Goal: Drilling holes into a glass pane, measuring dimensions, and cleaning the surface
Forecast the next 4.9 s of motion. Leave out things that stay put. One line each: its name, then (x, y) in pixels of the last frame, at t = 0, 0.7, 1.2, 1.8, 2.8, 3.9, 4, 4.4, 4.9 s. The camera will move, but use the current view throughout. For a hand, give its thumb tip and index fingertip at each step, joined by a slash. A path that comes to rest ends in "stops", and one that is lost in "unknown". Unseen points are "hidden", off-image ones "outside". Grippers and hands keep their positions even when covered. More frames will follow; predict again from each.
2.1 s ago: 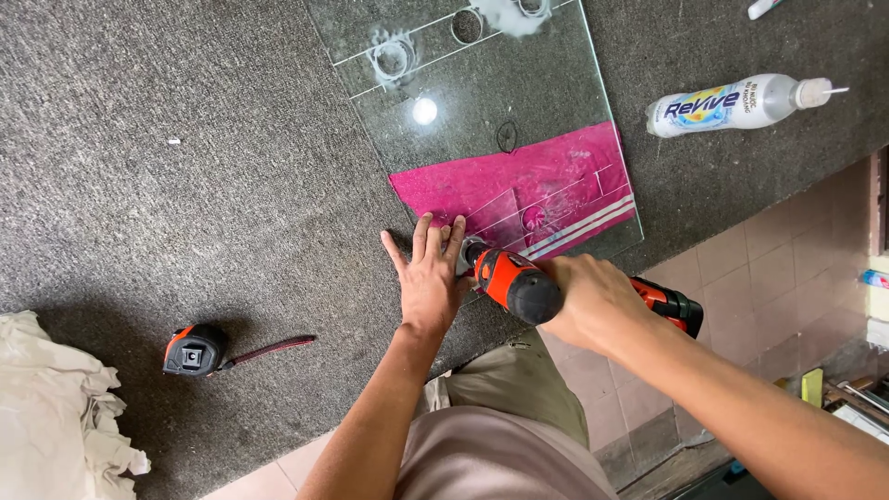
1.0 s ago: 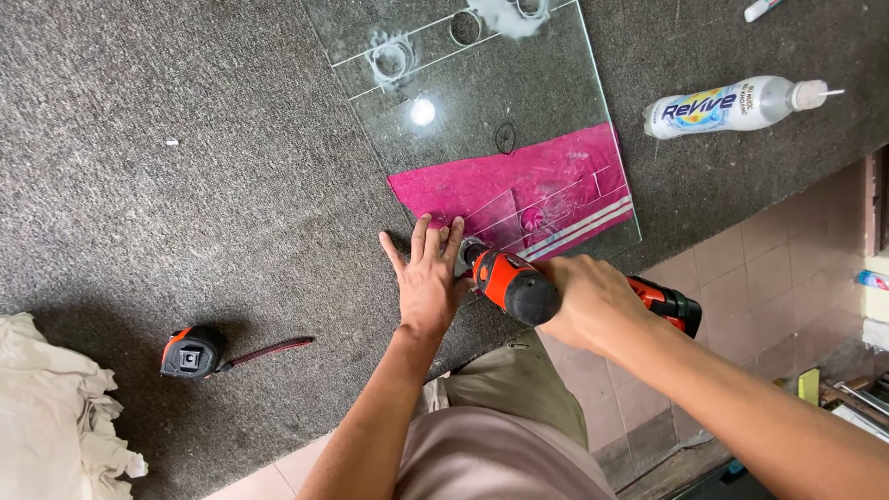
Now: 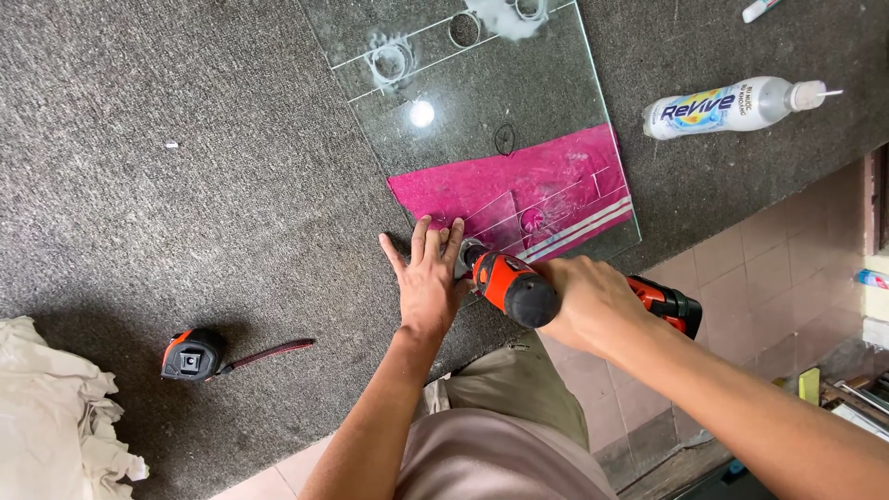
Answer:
orange and black cordless drill: (535, 299) (533, 300) (533, 300) (533, 300) (532, 295) (879, 127) (842, 135) (821, 141) (821, 141)
small glass template with one hole: (479, 228) (479, 227) (479, 228) (479, 228) (478, 228) (451, 252) (450, 251) (441, 249) (459, 247)
left hand: (467, 287)/(459, 224) (468, 288)/(459, 225) (468, 289)/(459, 225) (468, 289)/(459, 225) (466, 289)/(458, 225) (428, 283)/(380, 268) (432, 284)/(382, 267) (408, 268)/(380, 270) (406, 264)/(385, 264)
right hand: (519, 298)/(543, 302) (518, 301)/(543, 301) (523, 298)/(546, 304) (522, 300)/(544, 305) (532, 303)/(541, 302) (876, 105)/outside (835, 117)/(857, 108) (741, 184)/(788, 180) (517, 261)/(518, 215)

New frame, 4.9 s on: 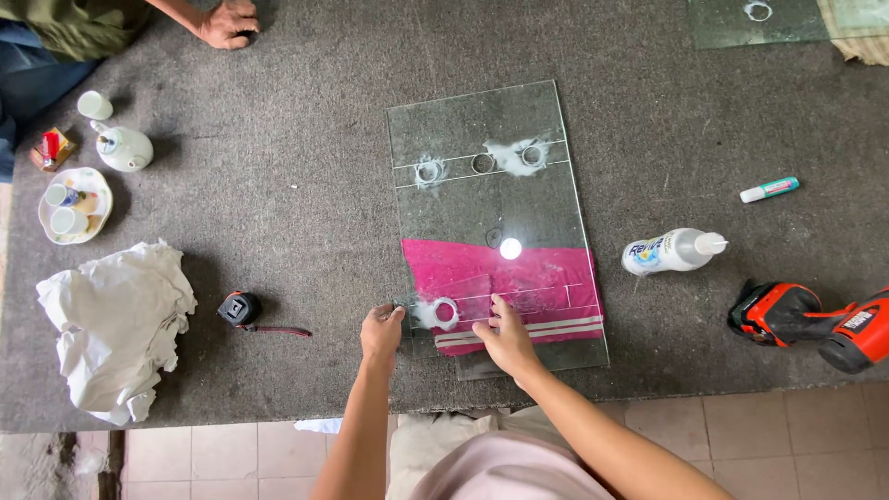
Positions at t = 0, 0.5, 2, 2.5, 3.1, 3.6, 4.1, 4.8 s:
small glass template with one hole: (444, 310) (444, 314) (534, 355) (550, 297) stops
left hand: (404, 312)/(393, 311) (398, 318)/(397, 316) (487, 350)/(485, 343) (526, 334)/(506, 281) (520, 328)/(515, 280) (520, 327)/(515, 277) (524, 324)/(518, 273) (518, 330)/(516, 279)
right hand: (474, 327)/(493, 297) (478, 332)/(497, 297) (592, 352)/(584, 341) (604, 289)/(604, 276) (606, 291)/(606, 279) (608, 288)/(608, 279) (608, 285)/(608, 279) (606, 301)/(606, 294)

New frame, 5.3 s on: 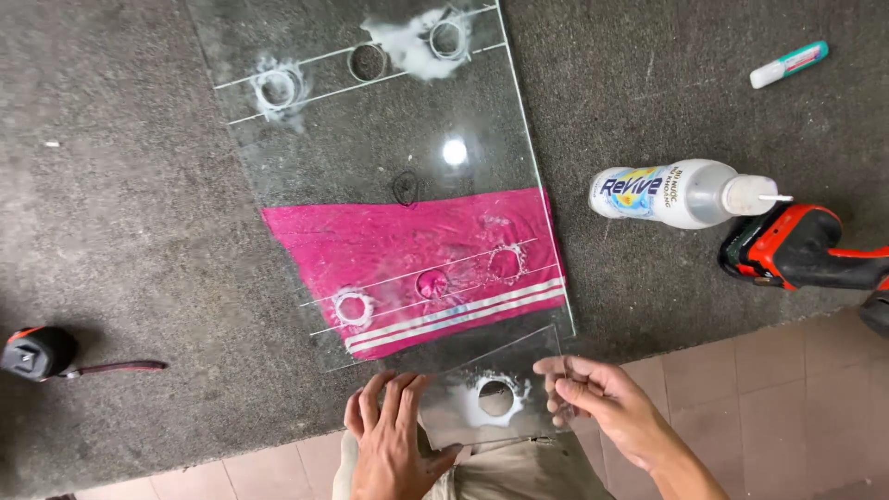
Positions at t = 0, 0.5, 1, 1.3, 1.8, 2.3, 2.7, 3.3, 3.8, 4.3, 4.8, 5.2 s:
small glass template with one hole: (490, 397) (508, 401) (472, 440) (479, 487) outside outside (581, 486) (715, 477) (705, 470) (587, 349) (499, 370) (448, 357)
large white cloth: outside outside (112, 439) (393, 496) (523, 440) (485, 446) (494, 425) (457, 171) (522, 233) (21, 378) (53, 448) (53, 448)
left hand: (460, 453)/(429, 376) (12, 409)/outside unknown
right hand: (557, 384)/(535, 371) (564, 429)/(551, 400) outside/(528, 464) outside outside outside outside/(578, 474) outside outside (659, 379)/(651, 349) (578, 351)/(551, 329) (612, 240)/(718, 170)

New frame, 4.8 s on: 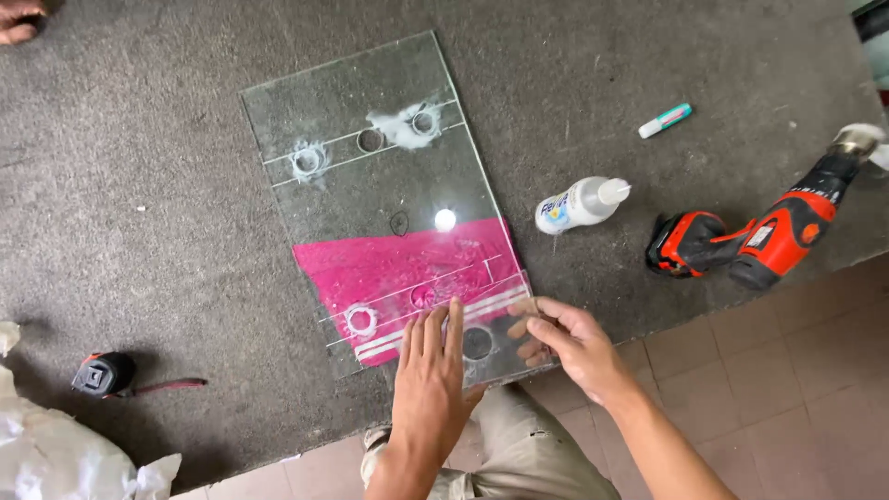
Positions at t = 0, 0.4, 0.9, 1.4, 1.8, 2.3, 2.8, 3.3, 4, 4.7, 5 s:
small glass template with one hole: (472, 344) (434, 343) (469, 285) (472, 275) stops
Revive plastic bottle: (579, 204) (579, 204) (626, 170) (641, 178) stops
left hand: (486, 384)/(455, 300) (449, 381)/(408, 307) (473, 323)/(457, 261) (480, 312)/(463, 247) (480, 317)/(445, 251) (477, 303)/(445, 260) (475, 299)/(444, 261) (473, 299)/(442, 262) (474, 298)/(443, 263) (474, 302)/(450, 266) (480, 305)/(453, 268)
right hand: (528, 321)/(509, 311) (543, 243)/(608, 190) (593, 189)/(630, 169) (523, 271)/(522, 256) (525, 276)/(525, 262) (525, 275)/(525, 262) (524, 276)/(524, 262) (524, 276)/(525, 263) (524, 275)/(525, 262) (526, 279)/(526, 265) (529, 282)/(527, 268)

